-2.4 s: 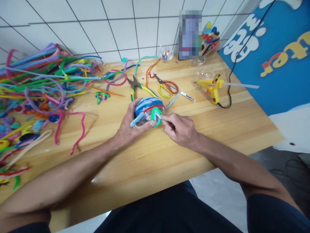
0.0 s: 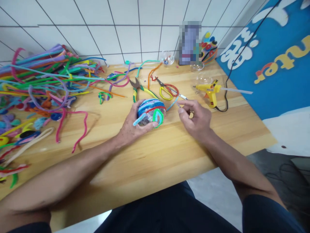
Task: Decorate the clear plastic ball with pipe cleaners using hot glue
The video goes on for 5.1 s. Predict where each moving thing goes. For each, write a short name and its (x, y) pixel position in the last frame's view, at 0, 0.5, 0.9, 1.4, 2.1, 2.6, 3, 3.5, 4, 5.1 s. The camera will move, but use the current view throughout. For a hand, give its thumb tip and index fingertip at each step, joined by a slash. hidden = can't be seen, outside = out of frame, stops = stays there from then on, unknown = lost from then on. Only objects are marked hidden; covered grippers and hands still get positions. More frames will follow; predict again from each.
clear plastic ball decorated with pipe cleaners: (151, 113) (151, 114) (153, 119) (154, 109) (152, 111) (152, 112) (152, 112) (150, 109) (147, 95) (146, 93)
small metal scissors: (186, 109) (190, 118) stops
left hand: (158, 125)/(145, 101) (158, 124)/(148, 101) (145, 108)/(152, 106) (136, 109)/(147, 103) (154, 121)/(148, 105) (153, 121)/(148, 106) (136, 110)/(141, 100) (150, 119)/(140, 102) (148, 105)/(137, 89) (150, 103)/(142, 86)
right hand: (178, 110)/(174, 105) (174, 121)/(168, 101) (160, 133)/(152, 107) (156, 124)/(163, 99) (153, 126)/(160, 102) (154, 128)/(161, 102) (154, 124)/(159, 101) (152, 123)/(156, 102) (147, 110)/(152, 92) (155, 105)/(155, 92)

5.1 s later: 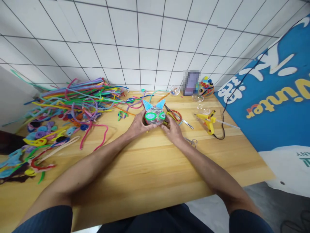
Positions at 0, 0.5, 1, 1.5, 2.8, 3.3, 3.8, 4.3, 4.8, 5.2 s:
short light blue pipe cleaner piece: (180, 124) (180, 124) (180, 124) (180, 124) (180, 124) (180, 124) (178, 126) (175, 127) (171, 132) (166, 140)
left hand: (157, 125)/(153, 110) (156, 125)/(149, 110) (156, 125)/(149, 110) (155, 126)/(147, 107) unknown
right hand: (161, 126)/(162, 115) (163, 126)/(162, 118) (158, 126)/(161, 113) (158, 125)/(162, 113) (156, 132)/(152, 128) (157, 133)/(154, 131) (162, 130)/(158, 127) (181, 126)/(177, 125) (175, 130)/(174, 132) (168, 138)/(167, 140)

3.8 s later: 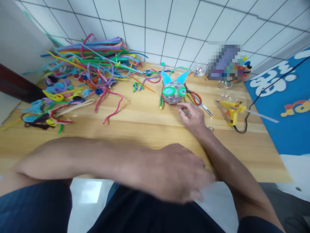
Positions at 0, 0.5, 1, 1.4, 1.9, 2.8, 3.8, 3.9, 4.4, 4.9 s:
short light blue pipe cleaner piece: (195, 110) (192, 111) (188, 115) (182, 121) (183, 119) (183, 115) (186, 93) (186, 93) (182, 93) (182, 92)
left hand: (195, 191)/(191, 181) (186, 150)/(185, 153) (185, 128)/(181, 126) (181, 121)/(181, 124) (181, 120)/(179, 124) (181, 116)/(175, 122) (181, 118)/(176, 124) stops
right hand: (180, 109)/(176, 105) (199, 110)/(194, 110) (193, 113)/(190, 115) (185, 119)/(182, 122) (186, 117)/(183, 120) (187, 115)/(186, 116) (189, 93)/(187, 94) (188, 93)/(187, 94) (185, 93)/(184, 93) (185, 93)/(184, 93)

